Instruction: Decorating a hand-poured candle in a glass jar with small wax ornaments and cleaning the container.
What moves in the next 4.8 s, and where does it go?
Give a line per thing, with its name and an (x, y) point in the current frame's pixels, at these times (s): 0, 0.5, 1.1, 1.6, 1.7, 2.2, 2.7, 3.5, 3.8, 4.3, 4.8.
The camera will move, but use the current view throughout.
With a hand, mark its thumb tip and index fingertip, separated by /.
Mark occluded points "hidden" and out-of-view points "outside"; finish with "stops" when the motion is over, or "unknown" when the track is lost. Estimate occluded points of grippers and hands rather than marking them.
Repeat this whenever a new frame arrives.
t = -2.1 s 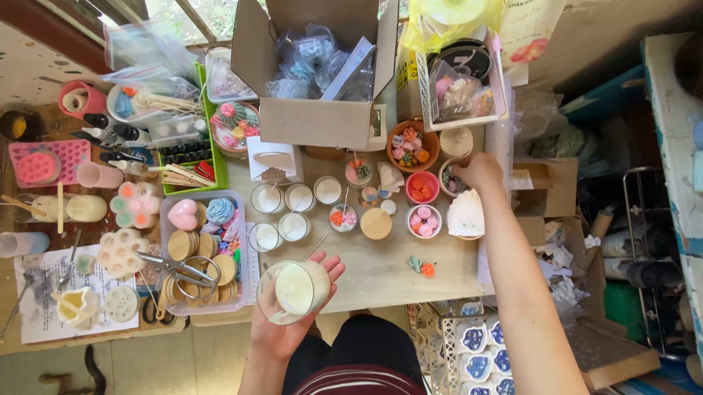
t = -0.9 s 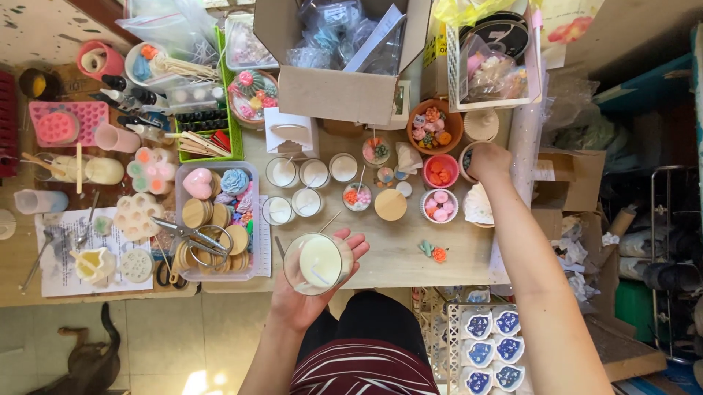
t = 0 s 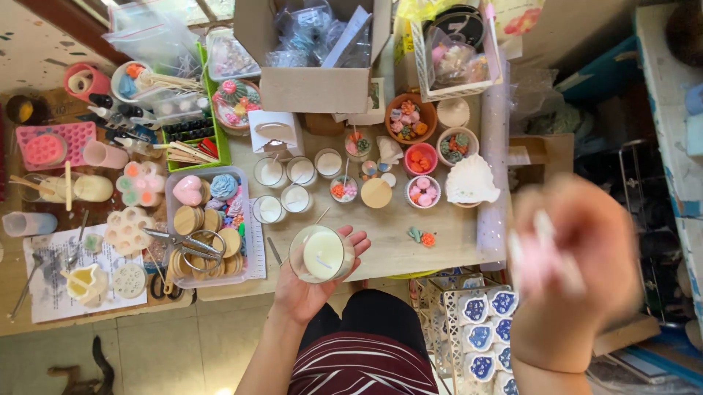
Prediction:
white candle in glass jar: (322, 253) (349, 258) (343, 257) (340, 263) (340, 264) (334, 268) (330, 274) (342, 275) (343, 275) (350, 277) (352, 280)
small pink wax flower: (535, 261) (461, 253) (430, 250) (421, 246) (421, 246) (421, 246) (446, 268) (464, 361) (425, 245) stops
left hand: (307, 237)/(347, 229) (336, 236)/(378, 236) (325, 236)/(371, 235) (324, 242)/(366, 241) (326, 247)/(365, 242) (322, 252)/(356, 247) (319, 255)/(352, 250) (332, 255)/(368, 250) (334, 258)/(369, 254) (340, 258)/(377, 255) (341, 260)/(379, 258)
right hand: (560, 256)/(547, 251) outside (434, 247)/(436, 248) (436, 261)/(436, 257) (431, 262)/(435, 258) (412, 248)/(432, 251) (436, 274)/(457, 259) (448, 366)/(489, 346) (418, 257)/(434, 244) (415, 256)/(432, 246) (439, 262)/(447, 233)

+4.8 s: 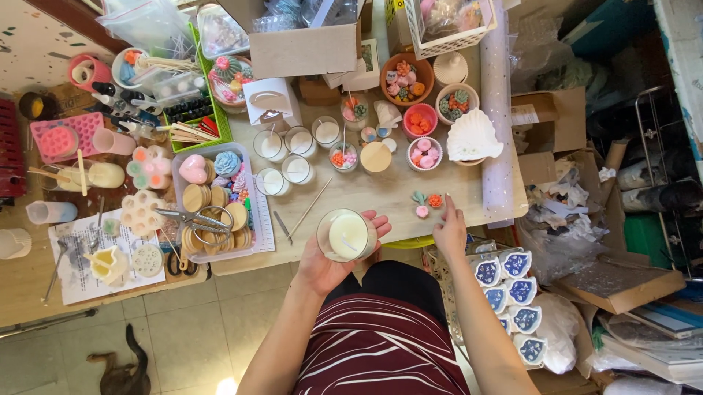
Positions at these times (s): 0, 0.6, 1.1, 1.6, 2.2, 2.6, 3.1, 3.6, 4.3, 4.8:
white candle in glass jar: (346, 236) (359, 226) (369, 230) (360, 210) (356, 201) (354, 196) (316, 182) (334, 206) (302, 159) (376, 140)
crumpled white tissue: (388, 114) (388, 114) (388, 114) (388, 114) (388, 114) (388, 114) (388, 114) (388, 114) (379, 99) (377, 88)
left hand: (333, 217)/(372, 213) (339, 209)/(379, 205) (341, 206)/(367, 204) (374, 224)/(336, 183) (361, 243)/(355, 167) (363, 238)/(347, 169) (301, 227)/(288, 150) (318, 179)/(354, 179) (271, 132)/(321, 128) (338, 111)/(383, 120)
right hand: (442, 226)/(448, 195) (414, 229)/(417, 209) (354, 253)/(367, 202) (339, 245)/(376, 180) (353, 238)/(350, 167) (358, 254)/(359, 145) (316, 213)/(322, 143) (442, 142)/(446, 123) (388, 115)/(385, 109) (420, 103)/(408, 100)

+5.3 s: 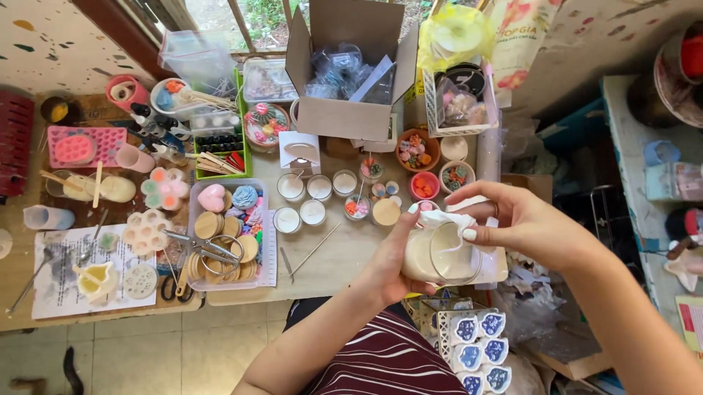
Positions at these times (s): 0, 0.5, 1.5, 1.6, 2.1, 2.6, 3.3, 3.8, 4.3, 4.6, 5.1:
white candle in glass jar: (442, 252) (443, 264) (430, 257) (435, 262) (438, 279) (435, 286) (439, 289) (432, 294) stops
crumpled white tissue: (450, 219) (460, 239) (474, 221) (455, 235) (454, 250) (450, 260) (465, 264) (516, 258) (475, 278) (468, 290) (464, 292)
left hand: (412, 208)/(448, 230) (415, 220)/(449, 245) (395, 217)/(436, 241) (398, 219)/(439, 247) (409, 235)/(444, 257) (407, 241)/(443, 262) (409, 246)/(446, 270) (402, 252)/(437, 285) stops
right hand: (463, 231)/(451, 208) (459, 250)/(445, 231) (478, 234)/(476, 202) (462, 247)/(456, 212) (448, 265)/(446, 241) (445, 276)/(445, 248) (462, 282)/(454, 248) (531, 256)/(527, 234) (485, 299)/(471, 265) (484, 314)/(463, 266) (471, 308)/(453, 270)

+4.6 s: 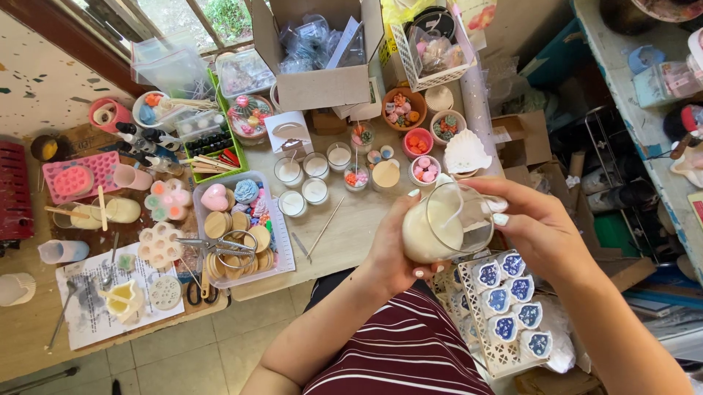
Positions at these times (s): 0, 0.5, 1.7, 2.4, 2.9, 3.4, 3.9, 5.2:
white candle in glass jar: (446, 224) (448, 224) (452, 233) (454, 231) (462, 240) (461, 253) (458, 255) (450, 246)
crumpled white tissue: (479, 211) (476, 215) (479, 210) (487, 211) (482, 223) (475, 237) hidden (500, 215)
left hand: (412, 192)/(451, 216) (411, 192)/(449, 217) (418, 198)/(454, 217) (422, 195)/(459, 220) (433, 202)/(465, 219) (434, 210)/(459, 232) (435, 214)/(467, 236) (419, 208)/(457, 223)
right hand: (499, 222)/(469, 185) (486, 222)/(461, 193) (460, 214)/(469, 198) (483, 216)/(492, 202) (473, 223)/(470, 204) (473, 240)/(477, 220) (501, 255)/(480, 222) (490, 243)/(483, 205)

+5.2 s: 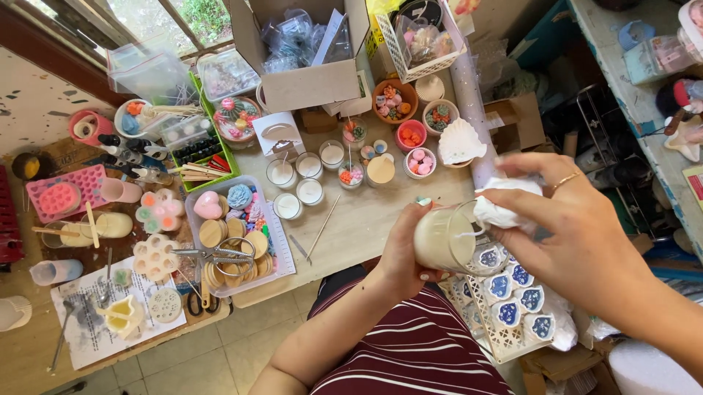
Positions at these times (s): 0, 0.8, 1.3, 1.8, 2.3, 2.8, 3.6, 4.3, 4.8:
white candle in glass jar: (456, 238) (464, 241) (466, 242) (467, 248) (462, 240) (465, 244) (462, 239) stops
crumpled white tissue: (506, 204) (530, 190) (496, 212) (493, 215) (545, 184) (497, 209) (482, 207) (484, 212) (550, 174)
right hand: (497, 233)/(489, 195) (534, 185)/(531, 171) (502, 229)/(494, 203) (502, 241)/(501, 207) (545, 199)/(548, 171) (504, 229)/(499, 196) (497, 236)/(500, 210) (489, 234)/(504, 213) (572, 178)/(571, 165)

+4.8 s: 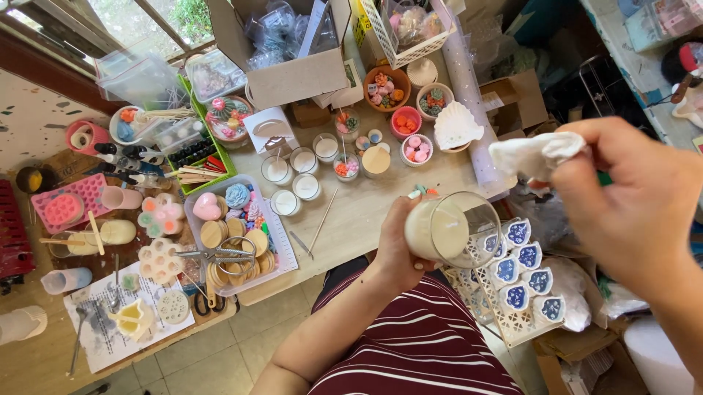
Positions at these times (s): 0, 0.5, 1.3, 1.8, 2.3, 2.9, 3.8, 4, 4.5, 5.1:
crumpled white tissue: (534, 154) (505, 346) (489, 206) (453, 189) (459, 201) (460, 208) (515, 204) (486, 177) (464, 203) (466, 198)
left hand: (412, 195)/(443, 207) (411, 198)/(441, 203) (417, 201)/(447, 210) (414, 196)/(445, 205) (420, 199)/(448, 208) (423, 196)/(452, 211) (425, 201)/(458, 228) (426, 202)/(459, 228) (429, 202)/(458, 221) (424, 200)/(453, 213)
right hand: (556, 156)/(555, 143) (533, 331)/(519, 332) (513, 217)/(492, 190) (467, 223)/(468, 183) (463, 225)/(470, 198) (471, 229)/(476, 208) (520, 219)/(513, 193) (501, 177)/(500, 147) (481, 211)/(464, 188) (473, 213)/(470, 189)

